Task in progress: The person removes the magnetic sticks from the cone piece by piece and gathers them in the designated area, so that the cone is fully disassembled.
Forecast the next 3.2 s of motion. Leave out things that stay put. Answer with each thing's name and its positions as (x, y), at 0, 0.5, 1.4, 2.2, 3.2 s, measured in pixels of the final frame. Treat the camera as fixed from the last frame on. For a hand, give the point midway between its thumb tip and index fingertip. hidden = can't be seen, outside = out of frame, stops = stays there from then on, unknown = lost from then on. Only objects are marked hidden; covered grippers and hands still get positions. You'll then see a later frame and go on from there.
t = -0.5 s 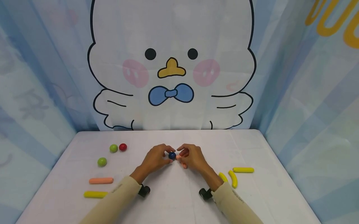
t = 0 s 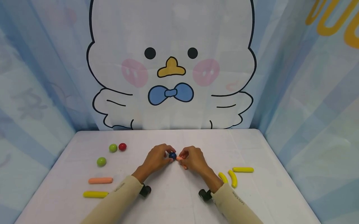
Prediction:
dark blue magnetic ball: (173, 156) (173, 156) (172, 156) (172, 156) (158, 154)
curved pink magnetic stick: (183, 161) (186, 165) (208, 173) (214, 179) (214, 181)
left hand: (175, 156) (175, 156) (175, 156) (175, 156) (161, 154)
right hand: (180, 158) (183, 161) (205, 169) (211, 174) (212, 177)

